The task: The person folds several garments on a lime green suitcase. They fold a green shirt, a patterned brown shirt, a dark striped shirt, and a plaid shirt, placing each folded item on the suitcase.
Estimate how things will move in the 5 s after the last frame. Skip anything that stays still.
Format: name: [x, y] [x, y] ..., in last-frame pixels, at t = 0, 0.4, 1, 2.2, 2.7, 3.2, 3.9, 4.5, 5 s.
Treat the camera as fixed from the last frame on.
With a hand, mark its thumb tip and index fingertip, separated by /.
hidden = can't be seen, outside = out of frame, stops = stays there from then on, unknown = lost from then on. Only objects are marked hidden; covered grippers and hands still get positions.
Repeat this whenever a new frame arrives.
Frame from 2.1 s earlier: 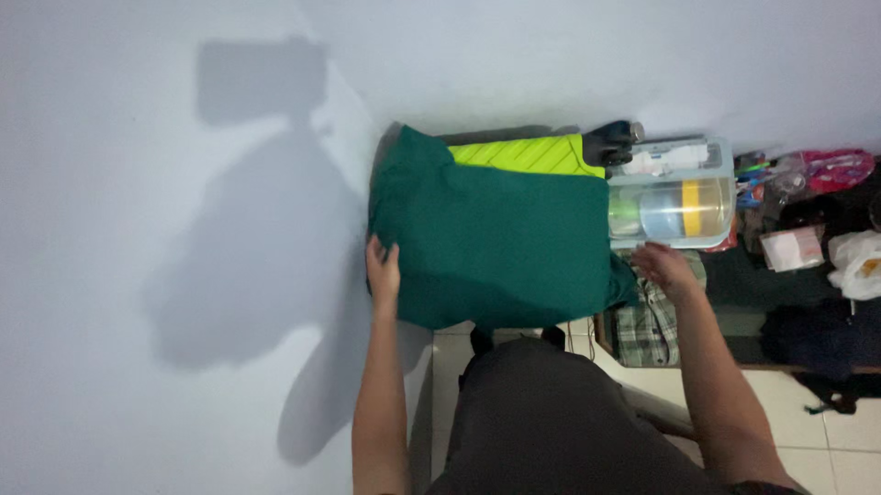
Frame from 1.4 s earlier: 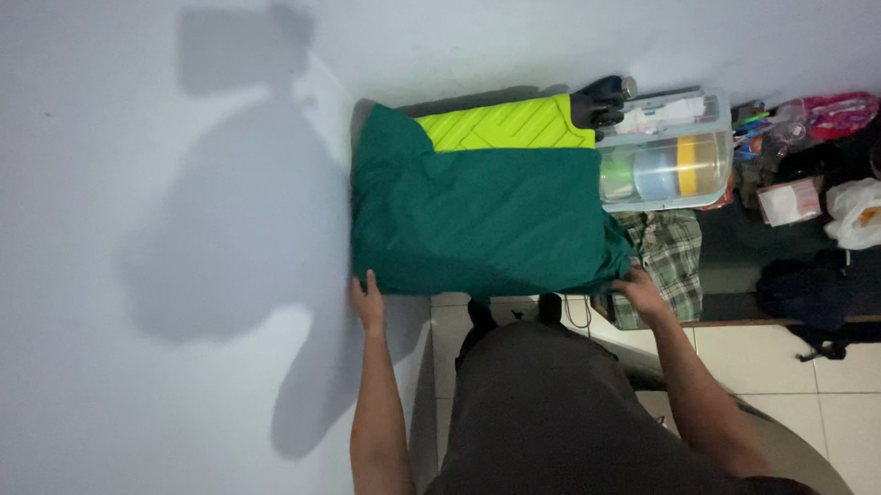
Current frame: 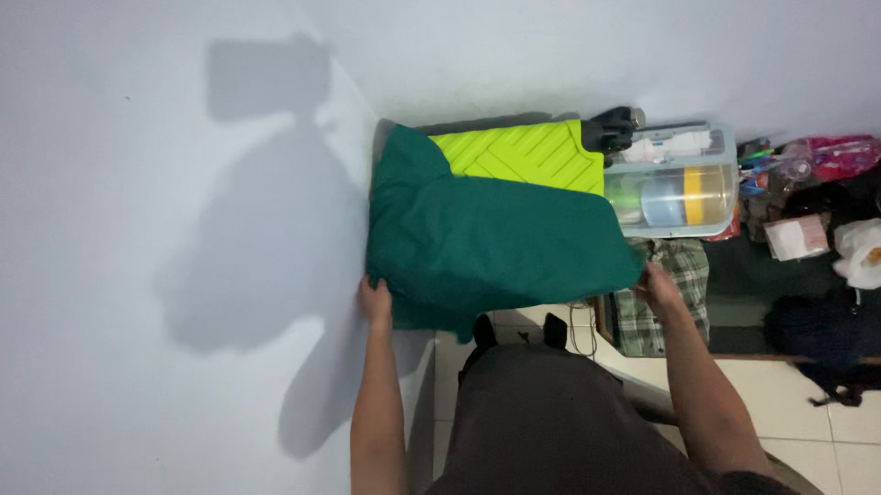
green shirt: [493, 245] [494, 248] [504, 255] [517, 237] [511, 214] [502, 243] [502, 245] stops
left hand: [380, 272]/[363, 266] [384, 266]/[368, 266] [373, 248]/[371, 241] [349, 165]/[360, 160] [352, 164]/[344, 141] [355, 244]/[364, 241] [392, 226]/[378, 223] [371, 279]/[374, 260] [386, 245]/[360, 248]
right hand: [643, 250]/[626, 256] [615, 225]/[609, 234] [664, 200]/[656, 195] [695, 142]/[694, 140] [674, 110]/[686, 98] [692, 192]/[690, 184] [631, 210]/[632, 197] [664, 203]/[666, 191] [624, 211]/[611, 231]

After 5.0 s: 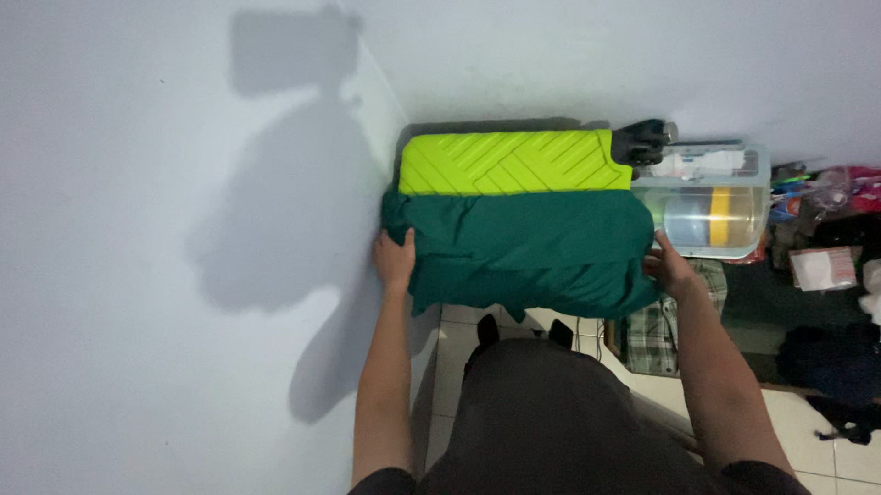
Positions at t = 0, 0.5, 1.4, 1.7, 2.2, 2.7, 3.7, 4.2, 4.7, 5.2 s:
green shirt: [526, 252] [534, 255] [531, 245] [528, 236] [526, 236] [527, 237] [535, 228] [540, 228] [539, 232] [522, 232]
left hand: [410, 230]/[384, 229] [413, 216]/[391, 222] [390, 156]/[382, 152] [456, 218]/[439, 201] [449, 260]/[441, 250] [431, 240]/[431, 229] [444, 258]/[441, 213] [446, 242]/[440, 216] [419, 191]/[415, 189] [413, 270]/[396, 258]
right hand: [658, 226]/[639, 245] [663, 229]/[656, 218] [708, 233]/[728, 208] [674, 242]/[673, 224] [688, 233]/[689, 220] [485, 264]/[462, 243] [490, 199]/[489, 207] [491, 197]/[489, 207] [497, 217]/[500, 215] [653, 271]/[665, 268]

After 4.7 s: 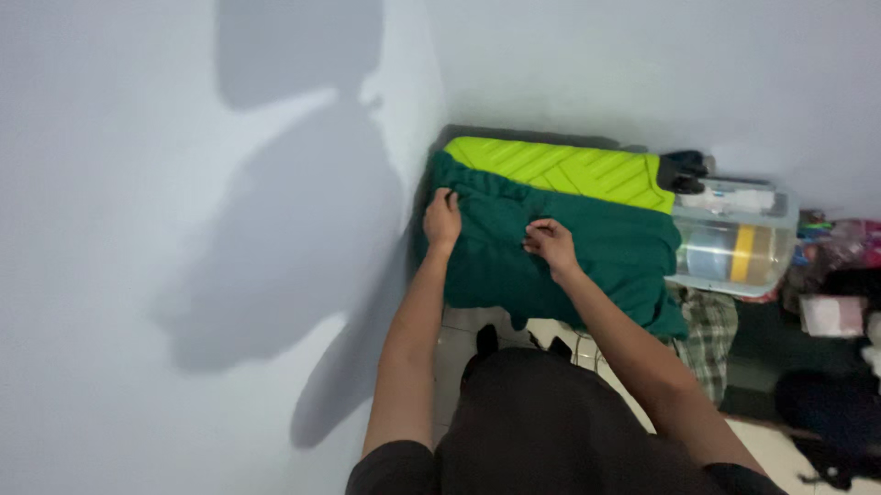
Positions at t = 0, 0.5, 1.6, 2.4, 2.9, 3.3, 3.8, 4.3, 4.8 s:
green shirt: [571, 247] [552, 246] [562, 262] [565, 258] [563, 253] [559, 250] [581, 243] [560, 273] [552, 279]
left hand: [454, 192]/[449, 190] [437, 271]/[420, 257] [429, 287]/[439, 291] [442, 244]/[458, 239] [477, 230]/[474, 233] [450, 217]/[459, 219] [414, 223]/[426, 217] [410, 302]/[421, 296] [416, 328]/[425, 325]
right hand: [530, 227]/[532, 226] [681, 300]/[692, 298] [736, 340]/[728, 335] [746, 291]/[743, 280] [689, 307]/[711, 285] [707, 319]/[717, 306] [803, 294]/[811, 292] [722, 348]/[715, 346] [710, 376]/[702, 372]

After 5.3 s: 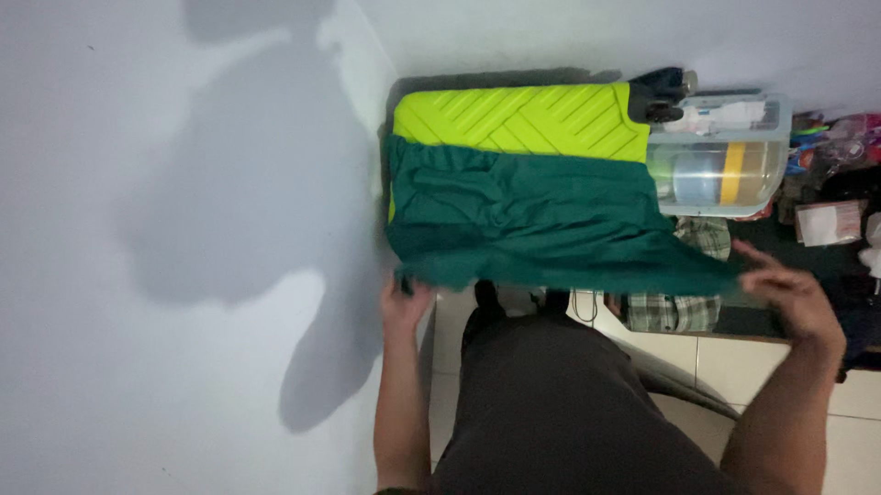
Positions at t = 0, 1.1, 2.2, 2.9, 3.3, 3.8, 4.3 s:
green shirt: [530, 226] [523, 213] [569, 223] [579, 220] [592, 217] stops
left hand: [388, 272]/[404, 264] [416, 226]/[406, 225] [519, 225]/[511, 196] [576, 222]/[557, 181] [596, 231]/[564, 174] [585, 208]/[567, 178] [640, 164]/[632, 157]
right hand: [744, 282]/[739, 280] [482, 226]/[494, 188] [569, 213]/[547, 214] [651, 232]/[646, 226] [637, 265]/[640, 273] [670, 258]/[672, 256] [638, 256]/[644, 256]

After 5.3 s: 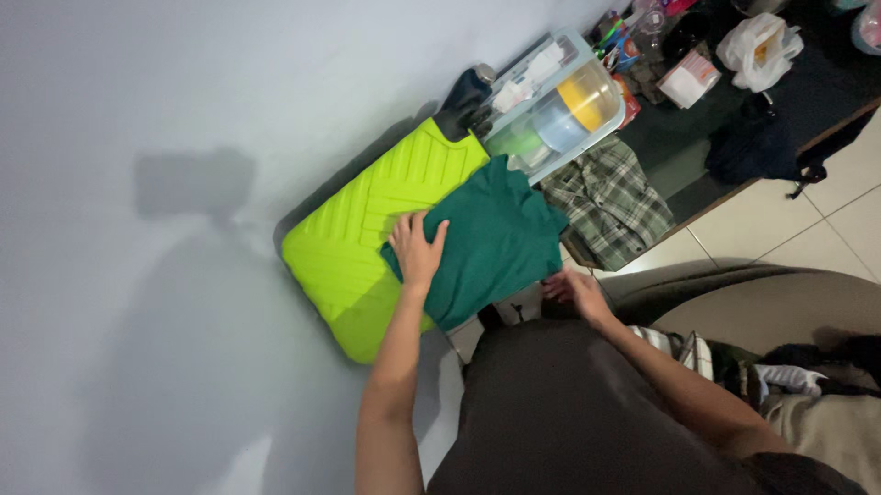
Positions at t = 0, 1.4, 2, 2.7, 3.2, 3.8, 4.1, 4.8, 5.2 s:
green shirt: [482, 241] [642, 308] [650, 232] [648, 195] [648, 211] stops
brown patterned batik shirt: [736, 378] [736, 378] [736, 378] [736, 378] [736, 378] [736, 378] [736, 378] [736, 378] [872, 435]
left hand: [446, 223]/[426, 212] [630, 308]/[634, 303] [648, 226]/[633, 218] [631, 249]/[624, 249] [649, 247]/[629, 229] [707, 337]/[707, 311] [712, 373]/[720, 352] [699, 358]/[698, 340] [705, 362]/[701, 344]
right hand: [565, 263]/[551, 280] [704, 287]/[698, 275] [703, 171]/[700, 169] [663, 197]/[673, 173] [655, 245]/[645, 243] [730, 378]/[719, 372] [731, 432]/[722, 425] outside [849, 467]/[850, 473]

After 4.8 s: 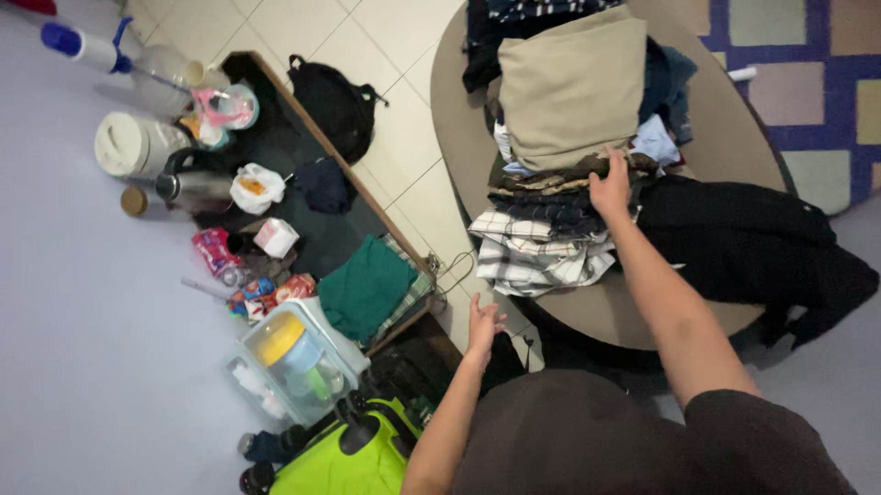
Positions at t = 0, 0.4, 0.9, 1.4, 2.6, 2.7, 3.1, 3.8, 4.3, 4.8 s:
brown patterned batik shirt: [562, 177] [556, 184] [560, 166] [571, 170] [631, 204] [621, 219] [473, 236] [329, 368] [339, 421] [345, 438]
left hand: [494, 304]/[478, 292] [498, 300]/[482, 290] [502, 293]/[493, 281] [498, 292]/[491, 278] [528, 285]/[483, 243] [538, 300]/[490, 246] [462, 315]/[468, 282] [328, 464]/[329, 429] outside outside
right hand: [591, 172]/[606, 145] [586, 191]/[592, 187] [611, 168]/[611, 168] [592, 187]/[599, 163] [661, 243]/[645, 244] [612, 275]/[597, 279] [439, 391]/[415, 378] [359, 367]/[338, 373] outside outside

